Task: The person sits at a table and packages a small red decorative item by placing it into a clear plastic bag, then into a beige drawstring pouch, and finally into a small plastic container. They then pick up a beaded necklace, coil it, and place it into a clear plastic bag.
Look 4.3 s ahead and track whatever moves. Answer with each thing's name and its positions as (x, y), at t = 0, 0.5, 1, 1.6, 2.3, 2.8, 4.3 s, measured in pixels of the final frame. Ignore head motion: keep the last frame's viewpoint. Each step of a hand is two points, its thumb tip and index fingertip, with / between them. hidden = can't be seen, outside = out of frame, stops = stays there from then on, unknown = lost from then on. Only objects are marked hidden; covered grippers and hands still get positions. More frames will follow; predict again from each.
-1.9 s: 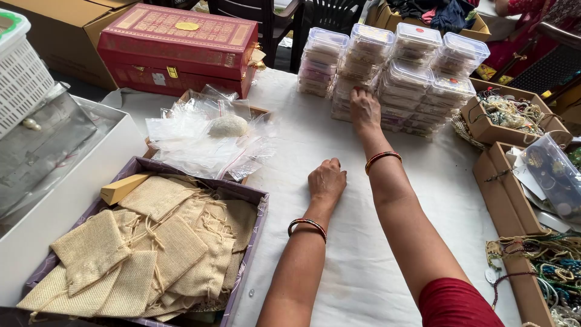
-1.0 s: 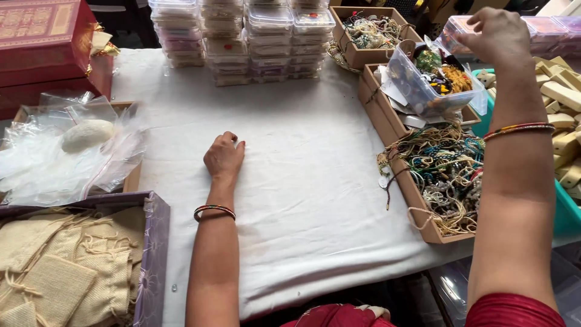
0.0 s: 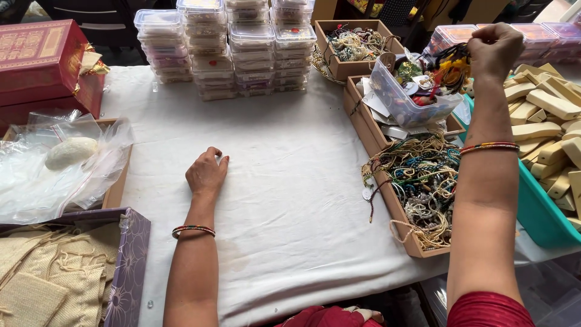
red ribbon ornament with gold centre: hidden hidden hidden (433, 86) (240, 166) (250, 163) (232, 147)
yellow flower ornament with black cord: (453, 67) (423, 91) (470, 69) (444, 72) (425, 83) hidden (462, 83)
left hand: (225, 159)/(218, 157) (225, 159)/(217, 157) (225, 159)/(217, 157) (224, 158)/(217, 156) (229, 149)/(233, 147) (256, 177)/(253, 151) (244, 157)/(239, 136)
right hand: (475, 37)/(475, 32) (414, 102)/(412, 81) (415, 102)/(412, 79) (427, 64)/(427, 49) (361, 44)/(357, 41) unknown

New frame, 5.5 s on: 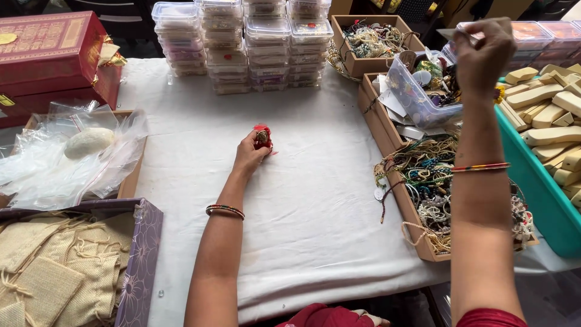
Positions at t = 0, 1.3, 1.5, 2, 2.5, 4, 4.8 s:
red ribbon ornament with gold centre: (262, 137) (265, 131) (269, 133) (258, 129) (257, 125) (283, 124) (282, 124)
small white card with gold pendant: (458, 37) (276, 141) (275, 145) (367, 77) (455, 86) stops
left hand: (268, 149)/(270, 137) (268, 138)/(266, 133) (272, 140)/(267, 132) (264, 134)/(262, 129) (263, 132)/(260, 124) (104, 143)/(94, 147) (113, 136)/(105, 136)
right hand: (452, 36)/(458, 36) (276, 126)/(268, 126) (272, 134)/(266, 126) (352, 74)/(351, 66) (312, 101)/(311, 92) (276, 128)/(286, 124) (276, 129)/(285, 124)

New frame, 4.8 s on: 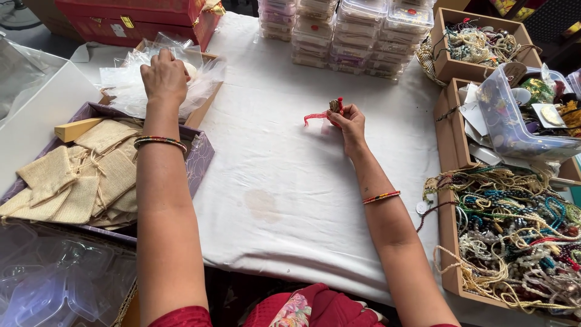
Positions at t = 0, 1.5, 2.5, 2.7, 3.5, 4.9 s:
red ribbon ornament with gold centre: (335, 109) (326, 106) (316, 112) (316, 112) (309, 111) (327, 112)
small clear zip bag: hidden (308, 77) (311, 82) (311, 82) (311, 82) (296, 89)
left hand: (187, 80)/(181, 78) (297, 108)/(304, 107) (311, 109)/(317, 102) (310, 107)/(318, 98) (308, 104)/(306, 104) (304, 113)/(306, 111)
right hand: (328, 112)/(338, 110) (331, 111)/(331, 100) (323, 117)/(323, 113) (321, 118)/(327, 101) (325, 116)/(325, 118) (332, 117)/(335, 111)

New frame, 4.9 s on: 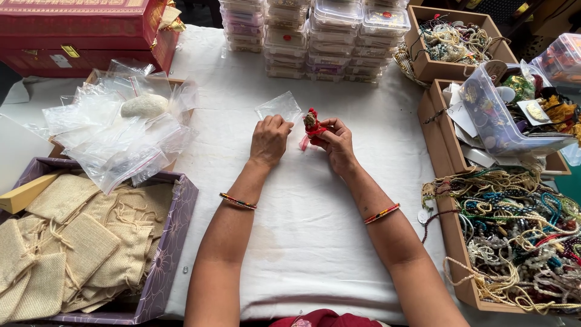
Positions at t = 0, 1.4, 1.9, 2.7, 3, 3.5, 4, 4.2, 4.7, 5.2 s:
red ribbon ornament with gold centre: (312, 125) (300, 139) (300, 148) (313, 133) (301, 127) (303, 123) (302, 119) (302, 125) (305, 125) (308, 135)
small clear zip bag: (280, 109) (289, 116) (298, 122) (306, 121) (293, 114) (301, 115) (299, 119) (303, 121) (302, 122) (310, 127)
left hand: (288, 128)/(289, 126) (283, 132)/(289, 132) (284, 125)/(289, 123) (300, 142)/(312, 124) (295, 133)/(300, 112) (300, 132)/(310, 121) (296, 136)/(309, 124) (293, 133)/(304, 122) (299, 129)/(300, 119) (299, 123)/(298, 123)
right hand: (318, 129)/(321, 123) (313, 139)/(307, 131) (309, 147)/(300, 143) (307, 132)/(322, 122) (302, 139)/(313, 130) (298, 148)/(305, 125) (297, 151)/(305, 129) (297, 148)/(300, 133) (306, 140)/(311, 131) (322, 123)/(324, 111)

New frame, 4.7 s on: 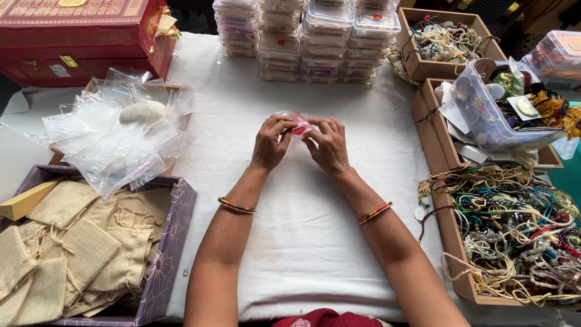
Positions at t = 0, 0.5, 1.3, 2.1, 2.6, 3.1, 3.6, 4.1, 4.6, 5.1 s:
red ribbon ornament with gold centre: (300, 127) (303, 137) (307, 140) (302, 141) (297, 142) (301, 148) (305, 152) (300, 147) (300, 144) (304, 142)
small clear zip bag: (296, 124) (305, 129) (308, 134) (302, 140) (299, 143) (301, 145) (305, 147) (301, 143) (301, 140) (305, 138)
beige drawstring pouch: (62, 204) (62, 204) (62, 204) (62, 204) (62, 204) (62, 204) (62, 204) (62, 204) (84, 194) (192, 70)
left hand: (294, 131)/(294, 122) (294, 126)/(293, 125) (307, 148)/(305, 132) (303, 141)/(304, 134) (291, 133)/(294, 130) (296, 135)/(298, 132) (294, 114)/(296, 108) (181, 125)/(159, 118) (75, 202)/(71, 200) (153, 55)/(151, 62)
right hand: (302, 142)/(306, 133) (317, 125)/(319, 113) (338, 117)/(324, 126) (311, 136)/(307, 131) (297, 157)/(301, 139) (311, 136)/(307, 134) (311, 144)/(308, 142) (306, 142)/(304, 139) (305, 138)/(305, 137) (309, 136)/(308, 133)

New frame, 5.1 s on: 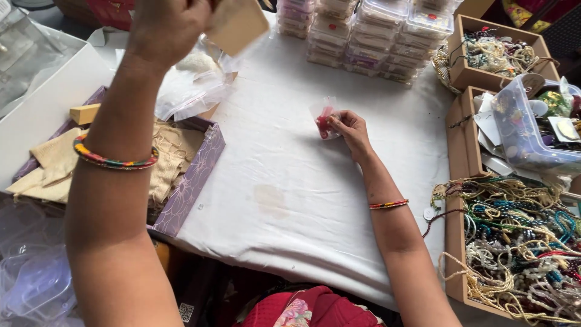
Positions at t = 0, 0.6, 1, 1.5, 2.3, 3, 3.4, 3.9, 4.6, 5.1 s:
red ribbon ornament with gold centre: (325, 123) (323, 122) (325, 121) (324, 122) (341, 118) (348, 111) (353, 113) (353, 113) (335, 139) (330, 142)
small clear zip bag: (327, 119) (324, 119) (326, 118) (325, 118) (345, 114) (349, 106) (353, 108) (354, 108) (332, 132) (330, 139)
beige drawstring pouch: (236, 23) (135, 121) (120, 103) (118, 117) stops
beige drawstring pouch: hidden hidden hidden hidden (294, 36) (318, 107) (321, 109) (324, 113) (320, 108) (319, 106)
left hand: outside/(203, 6) (144, 156)/(127, 137) (114, 119)/(106, 117) (165, 166)/(158, 159) (324, 63)/(318, 64) (331, 123)/(339, 117) (332, 121)/(338, 115) (326, 134)/(324, 127) (322, 121)/(317, 115) (320, 118)/(326, 109)
right hand: (331, 117)/(331, 115) (329, 117)/(329, 116) (331, 117)/(330, 116) (330, 118)/(330, 116) (349, 109)/(360, 111) (337, 126)/(345, 110) (341, 128)/(352, 112) (338, 128)/(352, 110) (343, 129)/(342, 118) (335, 129)/(334, 126)

